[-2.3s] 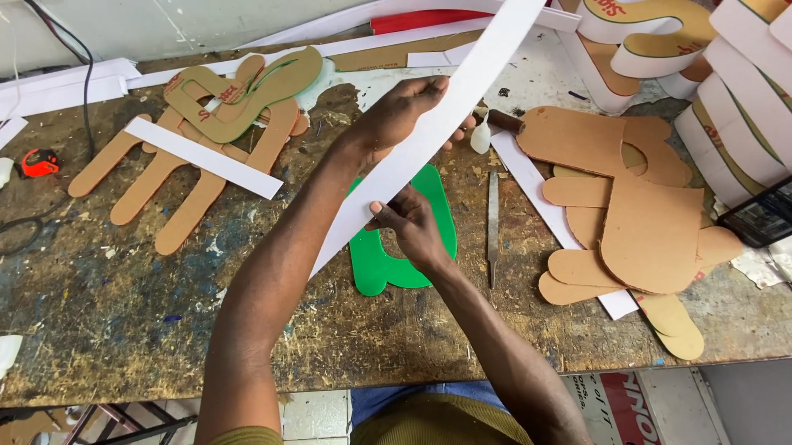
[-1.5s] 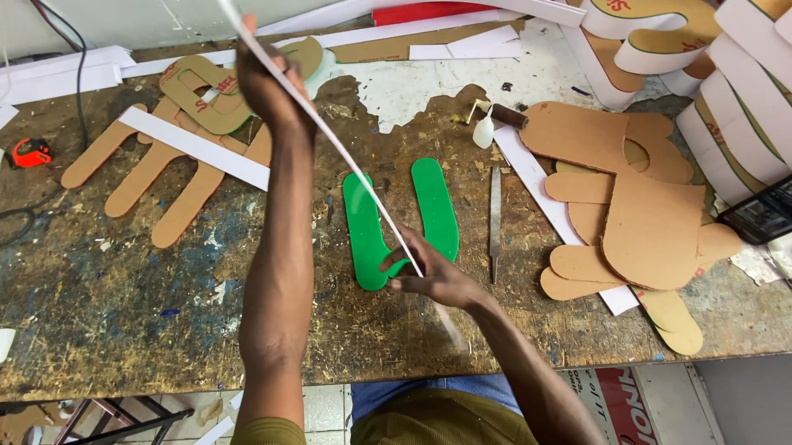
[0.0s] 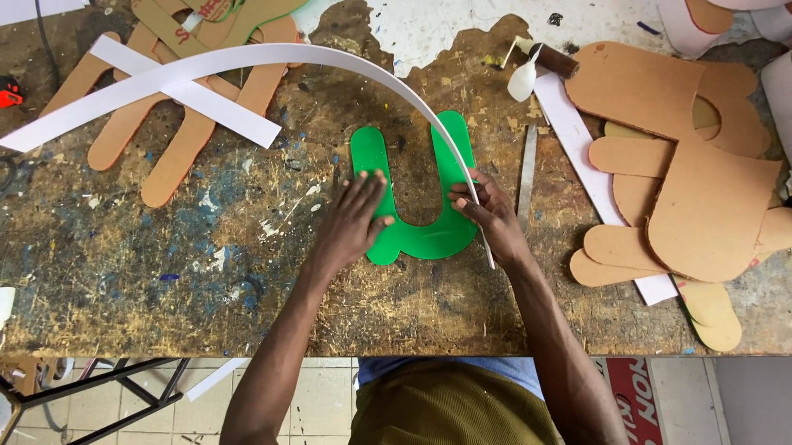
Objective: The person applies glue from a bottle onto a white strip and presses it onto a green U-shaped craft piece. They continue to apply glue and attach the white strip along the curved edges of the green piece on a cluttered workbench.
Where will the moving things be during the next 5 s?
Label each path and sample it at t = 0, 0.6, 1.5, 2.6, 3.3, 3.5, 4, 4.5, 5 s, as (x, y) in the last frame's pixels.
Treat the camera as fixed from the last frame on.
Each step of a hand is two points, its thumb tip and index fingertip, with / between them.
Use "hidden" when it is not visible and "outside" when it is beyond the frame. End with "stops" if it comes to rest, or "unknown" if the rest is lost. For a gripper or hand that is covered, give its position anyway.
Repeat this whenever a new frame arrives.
long white strip: (278, 53) (277, 52) (292, 48) (293, 53) (257, 128) (258, 138) (248, 164) (223, 147) (230, 143)
green U-shaped piece: (418, 237) (416, 238) (438, 182) (438, 184) (435, 171) stops
left hand: (394, 219)/(386, 179) (361, 229)/(394, 198) (413, 239)/(400, 205) (409, 234)/(401, 205) (259, 120)/(272, 95) (248, 129)/(262, 102) (240, 155)/(256, 137) (407, 217)/(372, 171) (438, 248)/(446, 207)
right hand: (460, 201)/(467, 171) (471, 190)/(467, 170) (484, 177)/(473, 164) (479, 196)/(473, 164) (456, 237)/(454, 171) (462, 237)/(471, 165) (489, 242)/(481, 214) (470, 204)/(447, 196) (485, 198)/(461, 192)

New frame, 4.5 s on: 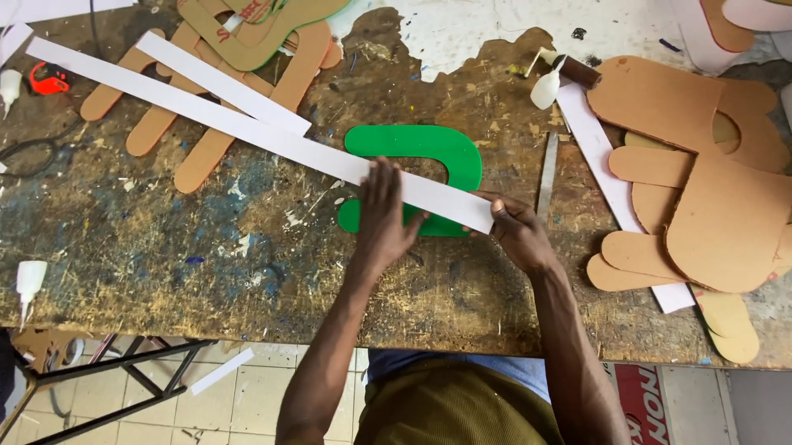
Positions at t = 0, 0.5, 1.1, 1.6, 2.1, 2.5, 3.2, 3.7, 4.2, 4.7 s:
long white strip: (262, 135) (268, 132) (263, 124) (264, 124) (258, 141) (194, 166) (208, 158) (220, 160) (234, 166) (233, 168)
green U-shaped piece: (462, 173) (462, 173) (462, 173) (462, 173) (462, 173) (468, 178) (503, 172) stops
left hand: (429, 212)/(398, 167) (459, 244)/(469, 204) (358, 198)/(362, 161) (492, 222)/(497, 191) (484, 212)/(490, 185) (404, 207)/(402, 187) (385, 198)/(398, 197) (405, 240)/(422, 237) (423, 246)/(437, 244) (406, 229)/(429, 220)
right hand: (492, 202)/(470, 194) (507, 197)/(483, 191) (517, 191)/(500, 190) (511, 201)/(498, 194) (508, 204)/(497, 190) (452, 238)/(444, 208) (503, 226)/(498, 195) stops

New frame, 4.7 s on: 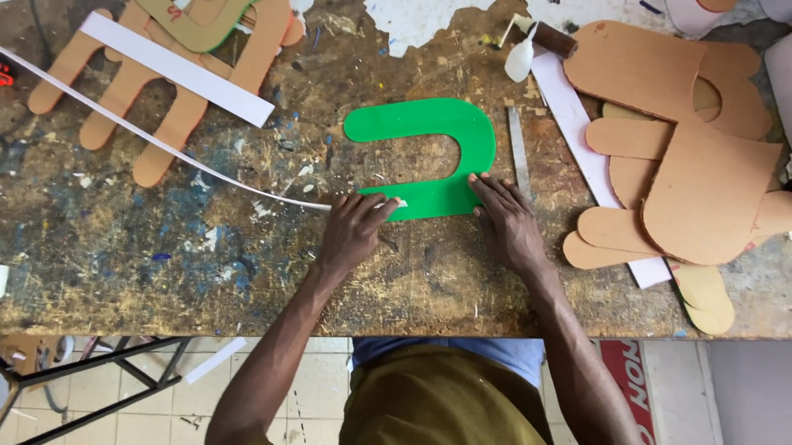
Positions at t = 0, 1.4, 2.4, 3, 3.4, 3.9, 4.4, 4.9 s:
long white strip: (179, 155) (194, 160) (209, 155) (222, 154) (224, 155) (225, 154) (227, 159) (225, 168)
green U-shaped piece: (475, 155) (480, 155) (489, 155) (495, 152) stops
left hand: (376, 213)/(398, 203) (382, 217)/(391, 214) (404, 213)/(402, 215) (409, 214)/(409, 213) (409, 210)/(408, 210) (407, 210)/(405, 211) (412, 209)/(407, 206) (414, 211)/(407, 206)
right hand: (475, 209)/(470, 178) (461, 207)/(472, 185) (479, 203)/(489, 186) (497, 198)/(502, 186) (493, 196)/(498, 185) (492, 198)/(499, 186) (492, 197)/(497, 188) (499, 197)/(498, 192)

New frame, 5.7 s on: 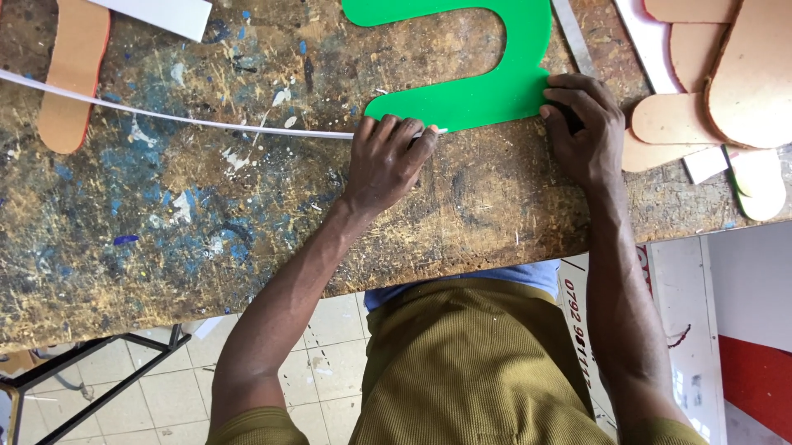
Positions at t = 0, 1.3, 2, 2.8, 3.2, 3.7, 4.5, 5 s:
long white strip: (155, 115) (119, 96) (198, 81) (198, 68) (197, 67) (198, 68) (192, 77) (175, 73)
small white glue bottle: hidden outside (487, 76) (485, 79) (482, 80) (471, 87) (497, 43) (484, 46)
left hand: (429, 133)/(431, 129) (421, 142)/(423, 135) (424, 151)/(430, 148) (427, 149)/(431, 147) (427, 151)/(431, 148) (427, 153)/(427, 154) (420, 152)/(419, 155) (425, 135)/(429, 140)
right hand: (545, 105)/(545, 96) outside (475, 62)/(481, 62) (470, 65)/(477, 64) (467, 70)/(470, 62) (456, 79)/(460, 64) (491, 43)/(505, 16) (475, 51)/(482, 19)

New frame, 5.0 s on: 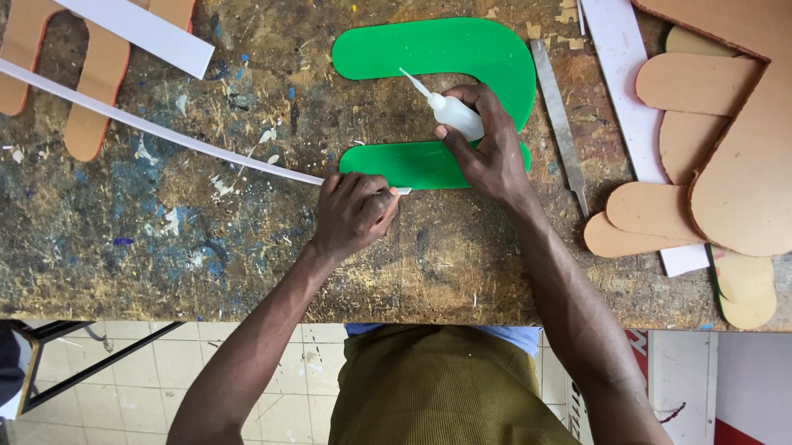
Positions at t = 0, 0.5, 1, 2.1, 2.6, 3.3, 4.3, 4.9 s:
long white strip: (151, 127) (144, 133) (130, 138) (136, 149) (143, 150) (141, 148) (158, 148) (160, 150)
small white glue bottle: (455, 116) (438, 122) (424, 105) stops
right hand: (437, 126)/(447, 97) (422, 136)/(429, 111) (437, 132)/(452, 102) (429, 194)/(426, 179) (425, 196)/(429, 184) (424, 195)/(412, 176) (404, 192)/(408, 190) (404, 192)/(408, 189)

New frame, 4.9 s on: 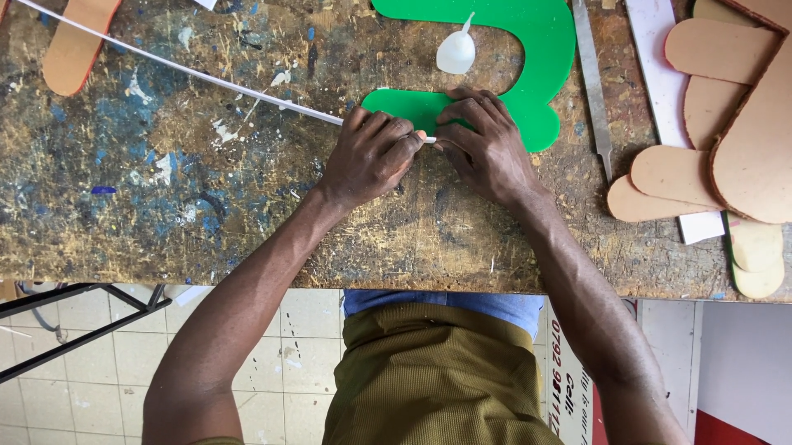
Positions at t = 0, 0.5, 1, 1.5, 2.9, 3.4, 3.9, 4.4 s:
long white strip: (167, 63) (170, 65) (170, 65) (171, 64) (130, 50) (26, 27) (54, 35) (139, 63)
brown spray bottle with nozzle: hidden hidden hidden hidden outside outside (599, 27) (505, 126)
right hand: (432, 138)/(435, 137) (432, 138)/(438, 137) (433, 137)/(439, 138) (434, 138)/(440, 138) (487, 108)/(459, 150) outside (550, 41)/(563, 19) (489, 96)/(482, 138)

